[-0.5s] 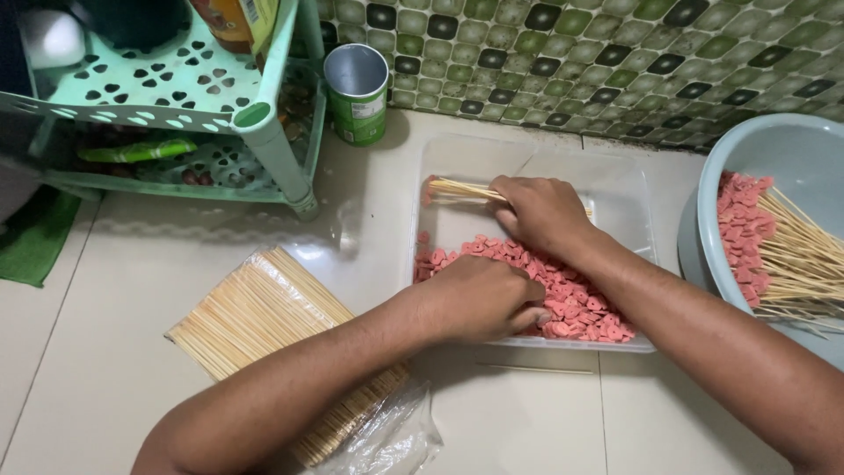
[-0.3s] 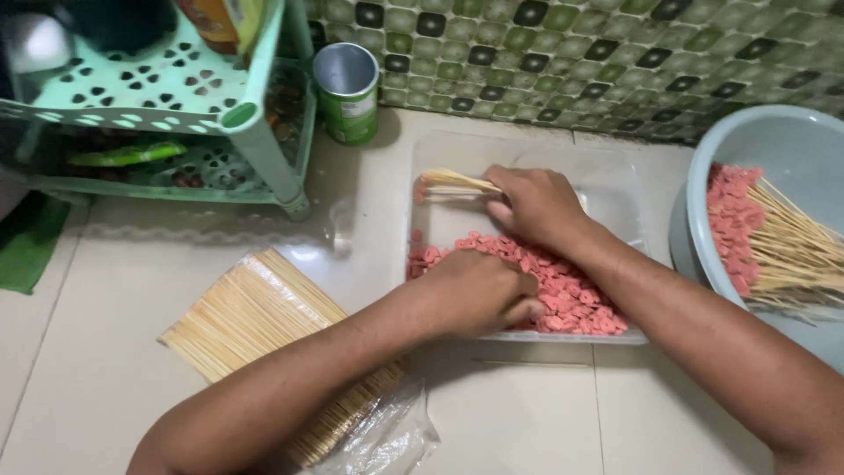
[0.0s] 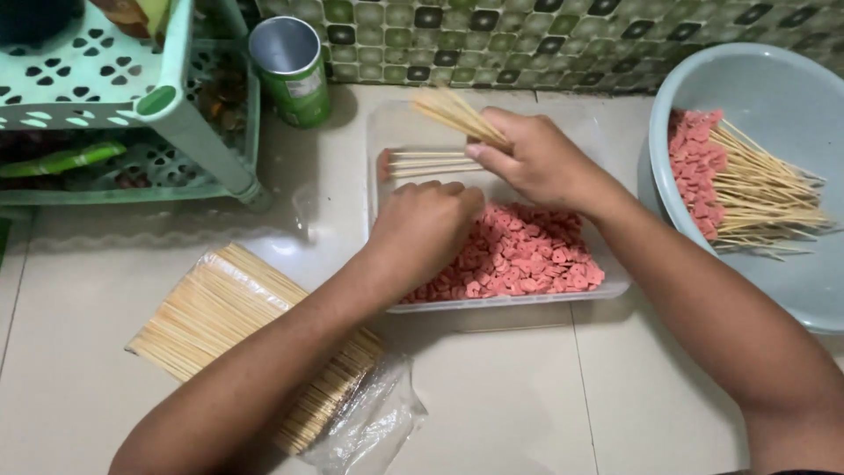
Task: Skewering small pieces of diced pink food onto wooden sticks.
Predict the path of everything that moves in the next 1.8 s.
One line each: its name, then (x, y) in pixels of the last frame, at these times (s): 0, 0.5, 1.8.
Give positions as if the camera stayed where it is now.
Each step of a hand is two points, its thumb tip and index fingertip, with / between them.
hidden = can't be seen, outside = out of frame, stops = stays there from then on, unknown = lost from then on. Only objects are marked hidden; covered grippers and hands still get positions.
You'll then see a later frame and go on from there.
bunch of wooden skewers: (477, 127) (508, 206) (549, 167)
left hand: (466, 220)/(469, 218) (445, 230)/(467, 220) (491, 161)/(492, 155)
right hand: (477, 154)/(479, 147) (512, 227)/(509, 226) (541, 187)/(526, 170)

